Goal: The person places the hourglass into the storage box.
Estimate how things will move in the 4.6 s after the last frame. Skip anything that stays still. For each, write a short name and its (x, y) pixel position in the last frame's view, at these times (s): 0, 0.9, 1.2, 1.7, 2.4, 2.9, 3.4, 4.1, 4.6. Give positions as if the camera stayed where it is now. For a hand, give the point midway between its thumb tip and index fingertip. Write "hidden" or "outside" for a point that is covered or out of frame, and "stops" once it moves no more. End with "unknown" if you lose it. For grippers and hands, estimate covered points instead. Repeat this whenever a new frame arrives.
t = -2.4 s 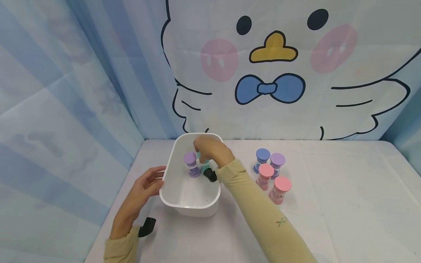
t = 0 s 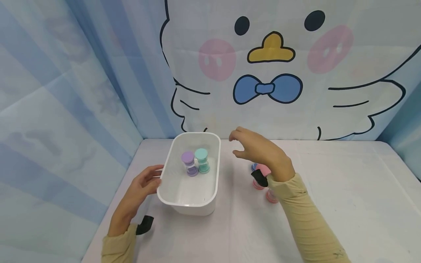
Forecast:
purple hourglass: (274, 165) (274, 165) (274, 165) (274, 165) (274, 164) (278, 161) (281, 153) (276, 147) (266, 145)
right hand: (233, 148) (259, 152) (268, 155) (272, 160) (273, 161) (276, 156) (279, 148) (275, 142) (265, 140)

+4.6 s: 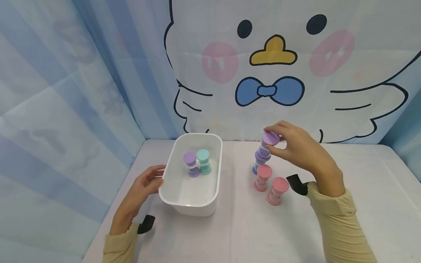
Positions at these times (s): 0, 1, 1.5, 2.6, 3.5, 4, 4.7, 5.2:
purple hourglass: (267, 146) (242, 144) (231, 142) (209, 147) (196, 151) (190, 156) (185, 164) (185, 168)
right hand: (266, 141) (242, 140) (231, 139) (206, 143) (194, 147) (187, 151) (181, 159) (180, 163)

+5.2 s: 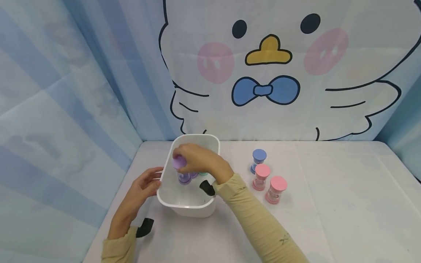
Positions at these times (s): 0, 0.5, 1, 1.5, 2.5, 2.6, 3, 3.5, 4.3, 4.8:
purple hourglass: (182, 169) (183, 175) (182, 178) stops
right hand: (178, 165) (179, 170) (179, 175) (182, 176) (179, 173) (179, 173) (182, 167) (190, 165) (209, 162) (224, 162)

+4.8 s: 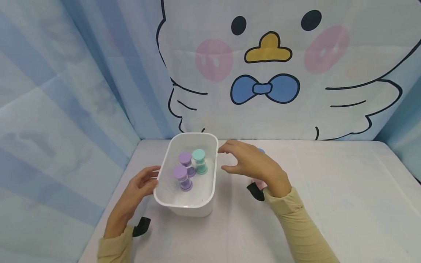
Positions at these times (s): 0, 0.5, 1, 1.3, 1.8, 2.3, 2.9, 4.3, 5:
pink hourglass: (260, 183) (260, 183) (260, 183) (260, 183) (260, 183) (257, 177) (252, 176) (232, 165) (223, 163)
right hand: (222, 161) (236, 165) (246, 166) (251, 167) (255, 171) (255, 172) (251, 169) (232, 159) (223, 159)

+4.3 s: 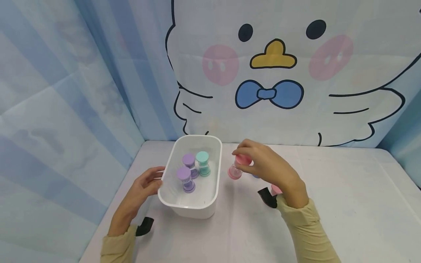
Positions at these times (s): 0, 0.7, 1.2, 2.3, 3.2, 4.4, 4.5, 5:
pink hourglass: (239, 166) (231, 163) (231, 162) (215, 163) (207, 168) (205, 175) stops
right hand: (236, 161) (228, 161) (225, 158) (209, 159) (201, 164) (200, 171) (199, 171) (200, 175)

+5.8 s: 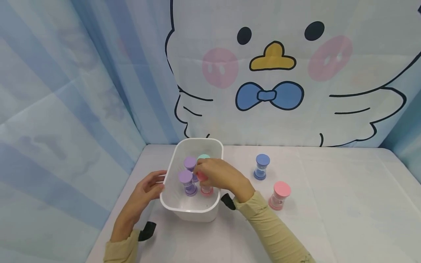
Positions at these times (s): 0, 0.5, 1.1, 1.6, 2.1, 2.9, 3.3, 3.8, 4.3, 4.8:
right hand: (200, 179) (200, 179) (201, 179) (200, 176) (209, 171) (230, 166) (239, 165) (249, 163) (254, 162) (254, 164)

